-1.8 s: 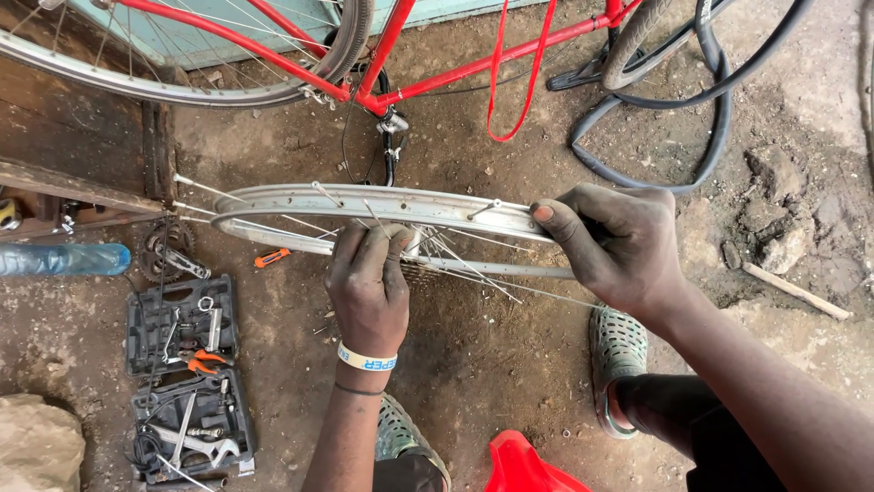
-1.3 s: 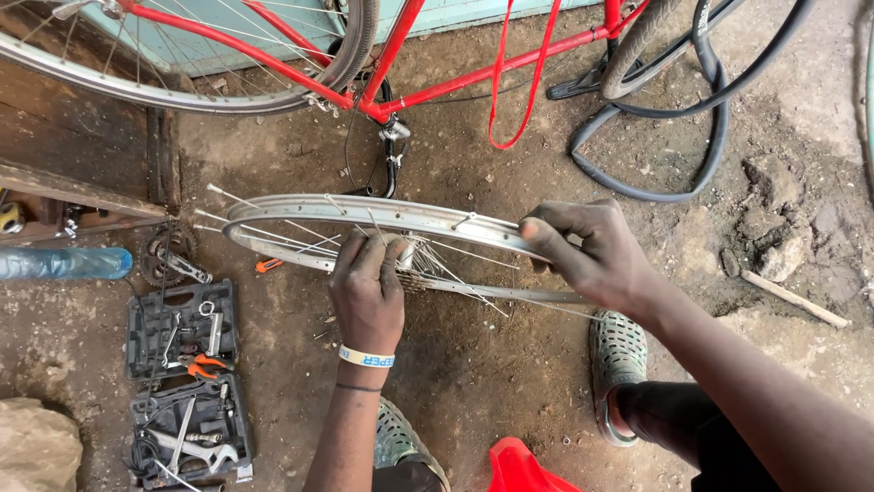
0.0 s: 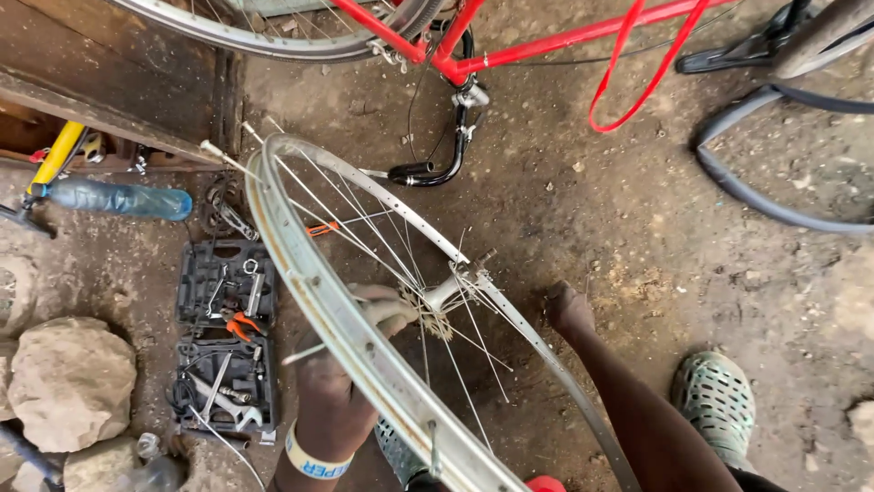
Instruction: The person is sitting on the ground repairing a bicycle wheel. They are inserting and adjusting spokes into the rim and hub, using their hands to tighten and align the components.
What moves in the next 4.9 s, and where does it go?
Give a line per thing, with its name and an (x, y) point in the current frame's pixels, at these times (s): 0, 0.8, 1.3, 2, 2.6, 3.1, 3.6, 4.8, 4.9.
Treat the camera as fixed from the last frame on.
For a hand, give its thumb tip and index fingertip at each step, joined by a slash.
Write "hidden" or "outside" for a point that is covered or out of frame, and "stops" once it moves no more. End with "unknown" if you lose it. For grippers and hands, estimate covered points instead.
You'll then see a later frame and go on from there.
silver bicycle wheel with loose spokes: (426, 307) (443, 315) (462, 368) (461, 353) (490, 303) (470, 296) (496, 308) (496, 316) (490, 328)
left hand: (396, 334)/(411, 312) (399, 327)/(417, 326) (454, 328)/(469, 339) (511, 335)/(541, 323) (406, 252)/(440, 242) (396, 248)/(430, 240) (491, 310)/(522, 310) (476, 338)/(493, 318) (477, 343)/(491, 340)
right hand: (553, 296)/(557, 310) (538, 283)/(535, 294) (541, 350)/(537, 348) (629, 359)/(613, 335) (751, 219)/(719, 228) (675, 238)/(692, 234) (648, 285)/(647, 300) (481, 359)/(471, 301) (478, 359)/(467, 306)

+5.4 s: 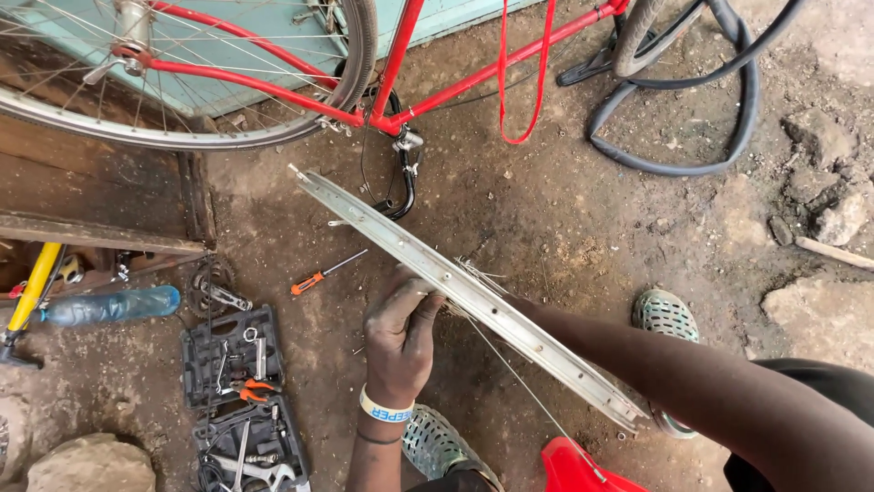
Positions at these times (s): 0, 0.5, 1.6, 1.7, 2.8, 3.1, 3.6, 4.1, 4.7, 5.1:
silver bicycle wheel with loose spokes: (460, 290) (472, 292) (457, 302) (459, 303) (467, 294) (477, 293) (480, 290) (469, 286) (470, 275) (469, 274)
left hand: (436, 290)/(448, 290) (436, 278)/(451, 287) (426, 263)/(446, 271) (434, 268)/(448, 274) (417, 271)/(438, 279) (482, 287)/(497, 292) (422, 265)/(444, 277) (451, 274)/(475, 284) (425, 261)/(456, 262) (399, 260)/(424, 268)
right hand: (491, 334)/(476, 315) (542, 326)/(535, 323) (500, 226)/(497, 271) (497, 223)/(492, 271) (509, 220)/(512, 267) (510, 218)/(502, 257) (522, 199)/(505, 242) (504, 219)/(504, 268) (517, 235)/(502, 264) (556, 239)/(555, 271)

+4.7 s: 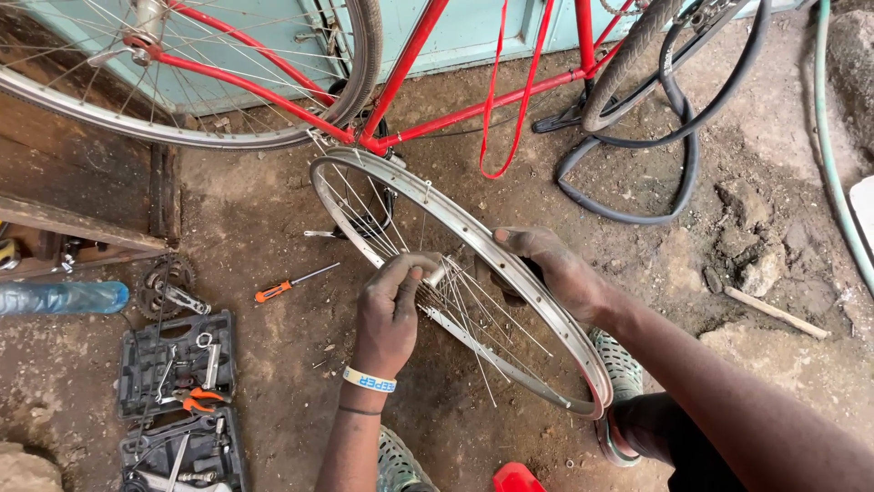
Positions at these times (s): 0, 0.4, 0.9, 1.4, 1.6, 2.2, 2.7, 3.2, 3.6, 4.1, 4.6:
silver bicycle wheel with loose spokes: (453, 277) (451, 279) (454, 281) (455, 279) (456, 279) (464, 283) (467, 289) (467, 286) (461, 291) (464, 293) (450, 286)
left hand: (413, 262)/(440, 267) (389, 260)/(410, 270) (381, 259)/(401, 266) (386, 257)/(407, 265) (388, 258)/(408, 268) (392, 260)/(412, 268) (399, 262)/(419, 271) (390, 262)/(410, 271) (369, 261)/(391, 267) (360, 261)/(380, 266) (358, 263)/(379, 266)
right hand: (499, 243)/(483, 269) (528, 257)/(525, 285) (568, 322)/(557, 327) (475, 356)/(480, 370) (473, 318)/(480, 337) (475, 318)/(471, 310) (455, 336)/(458, 326) (474, 331)/(472, 321) (499, 387)/(492, 378) (483, 362)/(488, 357) (481, 321)/(474, 309)

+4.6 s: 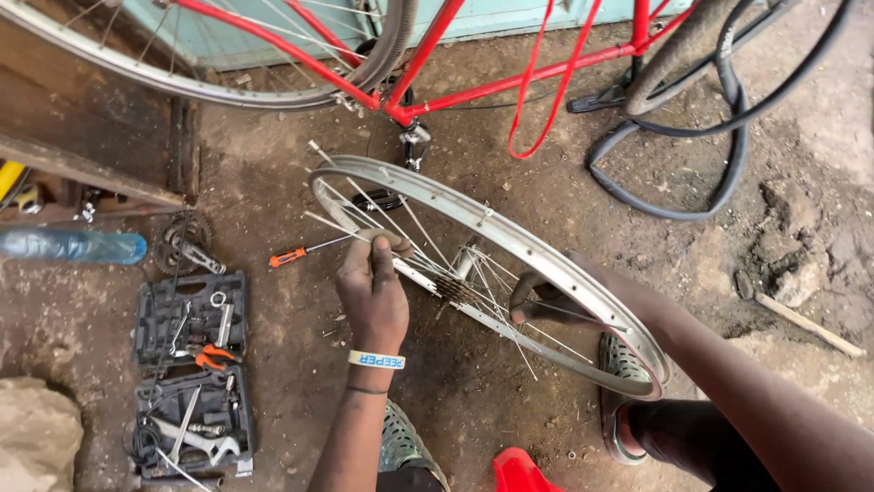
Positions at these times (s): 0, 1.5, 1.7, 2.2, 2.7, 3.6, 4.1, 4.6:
silver bicycle wheel with loose spokes: (475, 273) (530, 281) (533, 280) (526, 283) (508, 288) (518, 275) (510, 280) (503, 280)
left hand: (378, 239)/(399, 245) (525, 329)/(549, 316) (505, 314)/(527, 304) (447, 259)/(470, 255) (397, 254)/(413, 252) (430, 242)/(447, 248) (484, 257)/(490, 252) (465, 251)/(471, 252)
right hand: (506, 314)/(499, 300) (533, 292)/(544, 296) (534, 284)/(554, 303) (525, 305)/(525, 305) (526, 341)/(558, 342) (531, 321)/(548, 295) (520, 322)/(559, 308) (536, 288)/(540, 284)

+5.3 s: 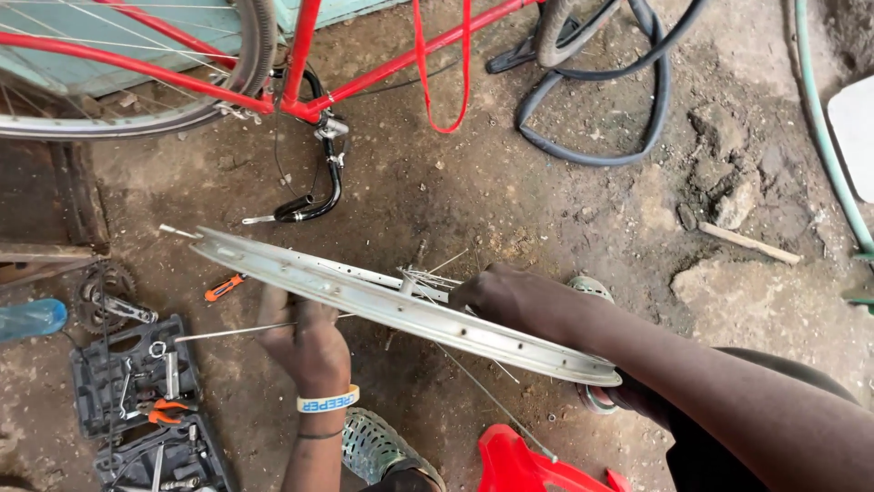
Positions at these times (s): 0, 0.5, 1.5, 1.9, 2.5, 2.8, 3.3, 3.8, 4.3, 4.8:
silver bicycle wheel with loose spokes: (407, 301) (409, 301) (382, 296) (374, 288) (386, 288) (386, 290) (388, 286) (387, 285) (376, 296) (385, 307)
left hand: (310, 282)/(320, 273) (309, 280)/(323, 275) (281, 266)/(293, 296) (272, 264)/(295, 296) (290, 266)/(297, 255) (311, 267)/(299, 255) (306, 269)/(305, 271) (302, 264)/(307, 259) (274, 274)/(275, 282) (266, 302)/(267, 296)
right hand: (462, 318)/(454, 321) (449, 293)/(447, 291) (465, 351)/(518, 334) (472, 320)/(507, 307) (465, 343)/(501, 323) (453, 343)/(489, 324) (462, 327)/(492, 312) (474, 315)/(504, 302) (463, 350)/(498, 324) (476, 371)/(466, 321)

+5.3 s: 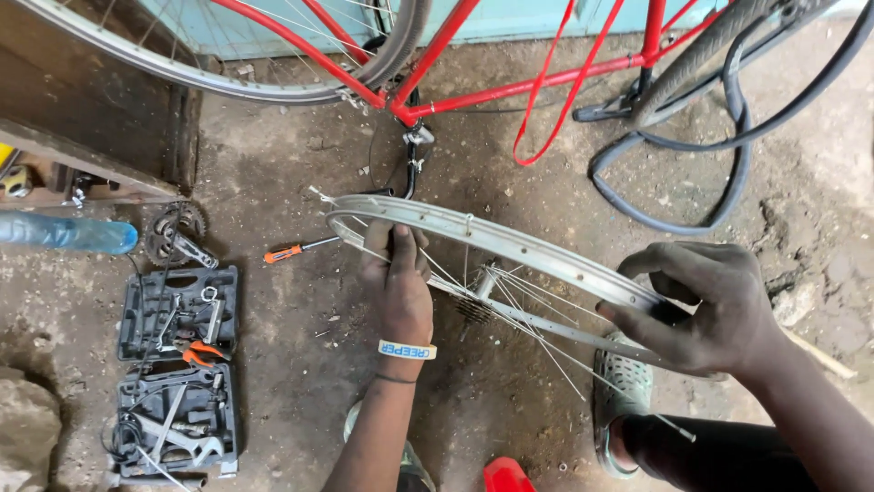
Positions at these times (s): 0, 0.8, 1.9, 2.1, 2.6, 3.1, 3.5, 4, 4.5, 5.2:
silver bicycle wheel with loose spokes: (503, 276) (467, 262) (479, 281) (479, 282) (480, 294) (478, 304) (476, 319) (479, 330) (476, 339) (463, 345)
left hand: (402, 224)/(416, 243) (396, 215)/(413, 222) (421, 231)/(434, 214) (422, 232)/(435, 213) (426, 245)/(444, 234) (425, 252)/(444, 261) (423, 253)/(444, 259) (431, 248)/(450, 235) (428, 248)/(447, 239) (417, 245)/(437, 238)
right hand: (604, 310)/(623, 286) (479, 183)/(511, 190) (363, 212)/(368, 184) (367, 211)/(374, 187) (374, 233)/(394, 211) (384, 236)/(404, 214) (388, 225)/(400, 209) (380, 236)/(413, 213) (384, 239)/(397, 217) (389, 219)/(403, 215)

